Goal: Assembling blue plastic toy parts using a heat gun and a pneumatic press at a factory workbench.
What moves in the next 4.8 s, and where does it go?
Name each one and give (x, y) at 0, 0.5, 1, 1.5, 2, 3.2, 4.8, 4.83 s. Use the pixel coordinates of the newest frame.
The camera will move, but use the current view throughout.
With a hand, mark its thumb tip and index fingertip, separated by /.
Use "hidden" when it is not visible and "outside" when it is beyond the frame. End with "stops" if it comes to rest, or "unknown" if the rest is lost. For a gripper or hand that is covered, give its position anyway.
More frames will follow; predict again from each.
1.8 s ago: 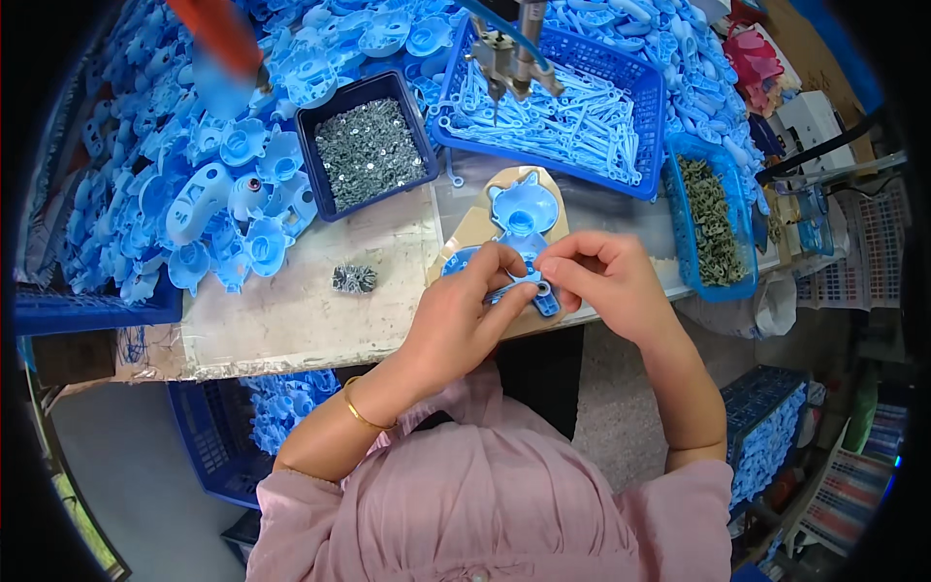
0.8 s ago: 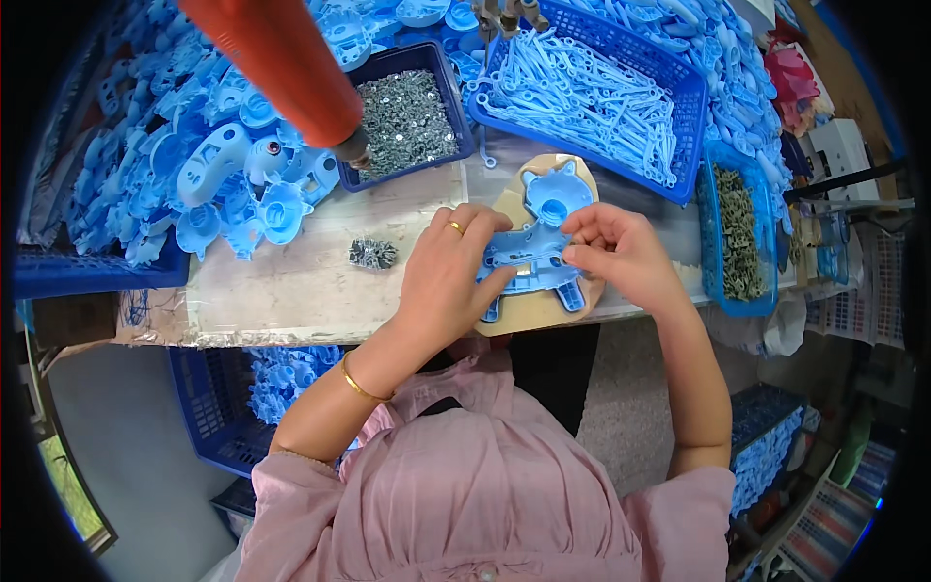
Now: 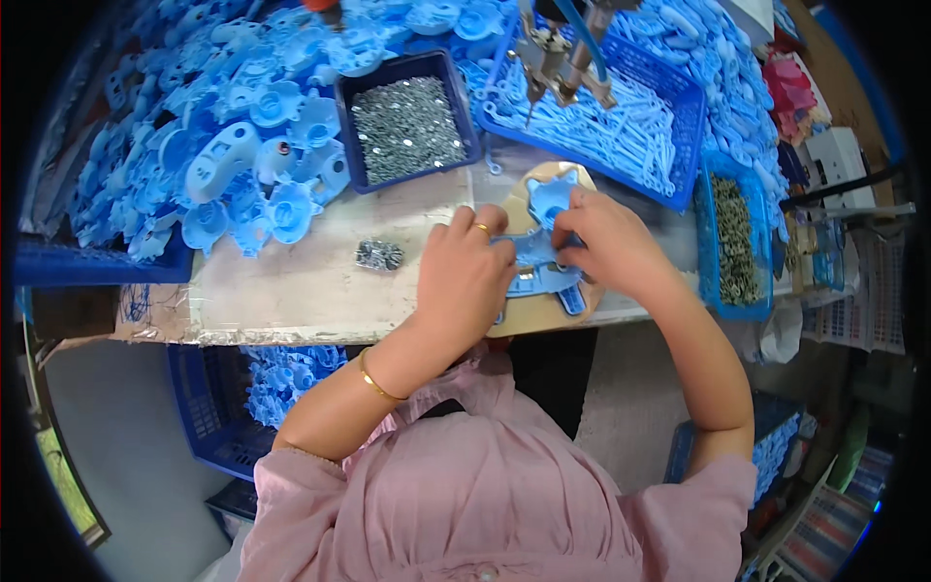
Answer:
orange electric screwdriver: (321, 6) (385, 8) (563, 8) (605, 59) (625, 101) (518, 53) (392, 34) (392, 34)
black pneumatic screw-feeding driver: (560, 51) (560, 51) (560, 51) (560, 51) (560, 51) hidden (721, 87) (723, 78)
blue animal-shaped toy shell: (538, 256) (511, 262) (511, 262) (511, 262) (511, 262) (506, 271) (571, 242) (580, 244)
left hand: (509, 269)/(502, 265) (398, 183)/(402, 181) (425, 139)/(418, 134) (501, 255)/(486, 248) (519, 276)/(501, 256) (503, 299)/(478, 215) (547, 296)/(546, 280) (548, 297)/(549, 282)
right hand: (570, 258)/(563, 242) outside (475, 86)/(471, 46) (491, 164)/(470, 92) (499, 196)/(492, 139) (445, 174)/(458, 113) outside unknown

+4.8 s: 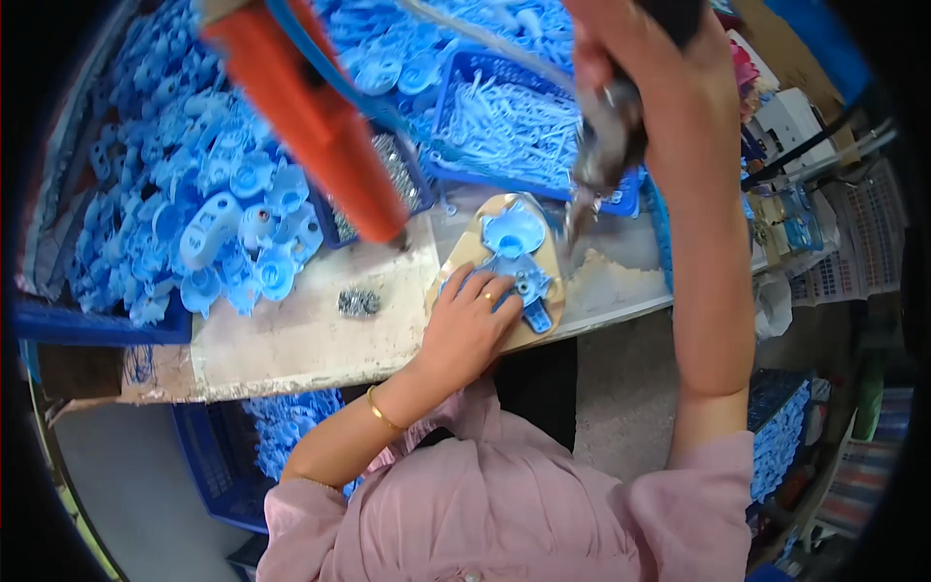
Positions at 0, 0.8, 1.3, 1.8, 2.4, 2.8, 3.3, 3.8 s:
black pneumatic screw-feeding driver: (633, 80) (367, 37) stops
blue animal-shaped toy shell: (275, 271) (275, 271) (275, 271) (275, 271) (275, 271) (263, 272) (323, 357) (491, 279)
blue toy leg piece: hidden (609, 67) (534, 249) (503, 309) (460, 308) (452, 318) (461, 332) (461, 332)
blue toy leg piece: hidden hidden hidden hidden (523, 289) (519, 289) (533, 315) (533, 315)
left hand: (512, 318)/(509, 305) (319, 429)/(299, 389) (512, 307)/(531, 278) (489, 353)/(507, 326) (480, 379)/(486, 367) (283, 293)/(268, 276) (237, 370)/(254, 323) (459, 339)/(423, 263)
right hand: outside (601, 69)/(606, 60) (552, 215)/(545, 207) (624, 76)/(624, 68) (478, 351)/(465, 332) (466, 355)/(456, 331) (408, 408)/(389, 351) (502, 324)/(488, 311)

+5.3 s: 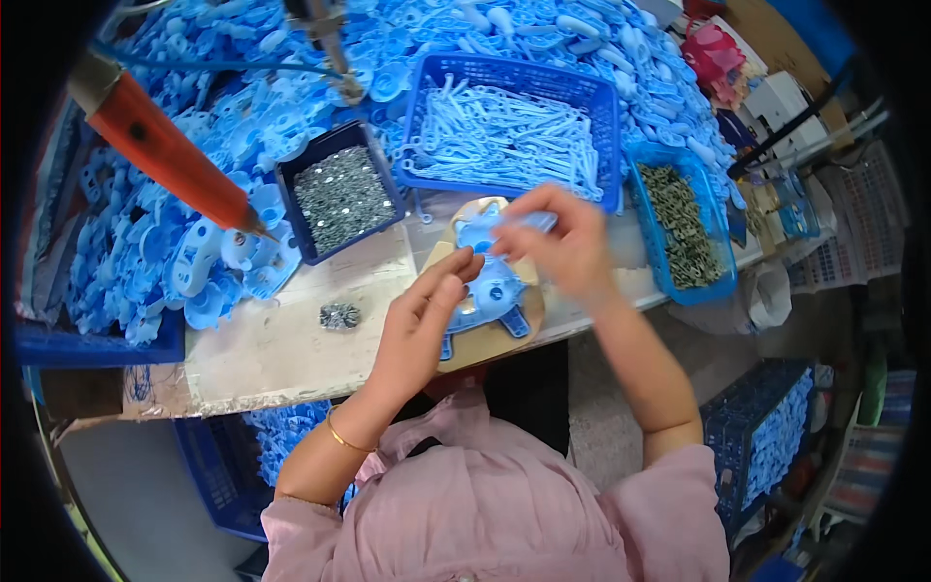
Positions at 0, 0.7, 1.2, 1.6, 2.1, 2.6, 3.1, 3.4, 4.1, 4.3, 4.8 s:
orange electric screwdriver: (167, 153) (167, 153) (167, 153) (167, 153) (167, 153) (167, 153) (167, 153) (167, 153) (270, 92) (264, 112) (330, 108)
blue animal-shaped toy shell: (484, 279) (484, 279) (484, 279) (484, 279) (484, 279) (473, 288) (476, 293) (477, 290) (408, 315) stops
blue plastic link rod: (527, 223) (446, 289) (466, 303) (499, 313) (497, 324) (470, 297) (476, 300) (478, 296) stops
small metal spring: hidden hidden (651, 212) (505, 297) (496, 315) (503, 282) (496, 290) (496, 285) hidden hidden hidden
left hand: (464, 288)/(470, 259) (437, 287)/(466, 300) (461, 308)/(479, 311) (498, 319)/(487, 312) (493, 337)/(488, 332) (457, 317)/(445, 276) (452, 310)/(446, 292) (451, 307)/(443, 302) (346, 239)/(341, 239) (346, 218)/(342, 220) (385, 235)/(366, 228)
right hand: (508, 229)/(505, 213) (663, 217)/(669, 211) (659, 217)/(651, 205) (514, 294)/(506, 291) (504, 319)/(496, 311) (506, 286)/(505, 269) (501, 293)/(500, 280) (504, 281)/(500, 269) (223, 52)/outside (223, 125)/(253, 55) (291, 187)/(304, 133)

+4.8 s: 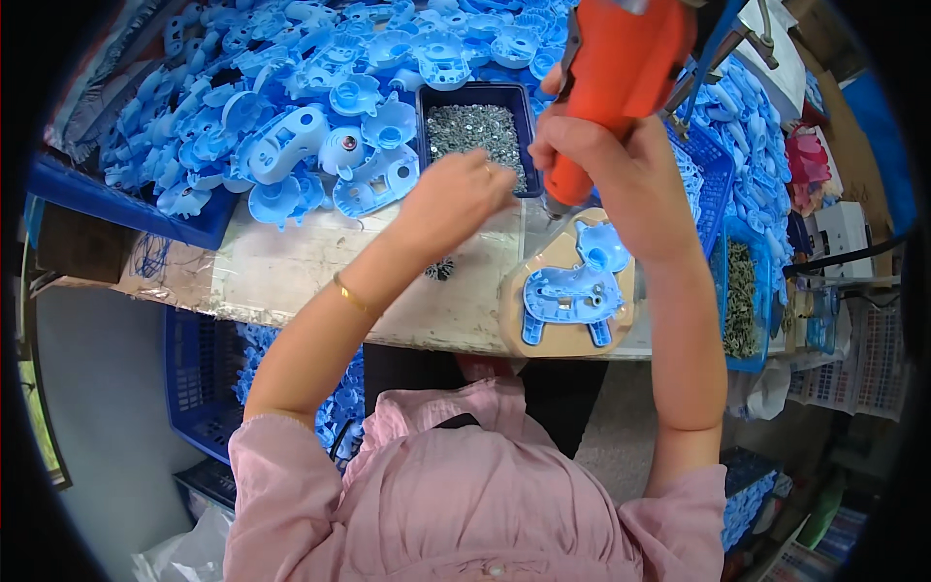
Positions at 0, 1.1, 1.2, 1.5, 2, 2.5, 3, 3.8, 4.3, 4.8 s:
orange electric screwdriver: (614, 80) (681, 162) (680, 164) (641, 188) (638, 204) (545, 66) stops
black pneumatic screw-feeding driver: (720, 36) (720, 36) (720, 36) (720, 36) (720, 36) (720, 36) (746, 156) (754, 162) outside outside
blue animal-shaped toy shell: (576, 288) (576, 288) (576, 288) (566, 302) (556, 301) (608, 292) (603, 283) (620, 285) (347, 410) hidden
left hand: (507, 203)/(494, 189) (558, 314)/(557, 296) (558, 319)/(558, 295) (551, 329)/(559, 254) (551, 323)/(556, 253) (540, 317)/(546, 255) (563, 330)/(576, 299) (574, 328)/(578, 311) (298, 439)/(289, 409) (441, 378)/(451, 327)
right hand: (535, 121)/(543, 77) (594, 219)/(578, 178) (594, 222)/(579, 181) (569, 228)/(563, 192) (563, 230)/(573, 223) (845, 169)/(848, 154) (767, 105)/(747, 17) (819, 86)/(802, 55) (741, 166)/(734, 141) (752, 157)/(754, 148)

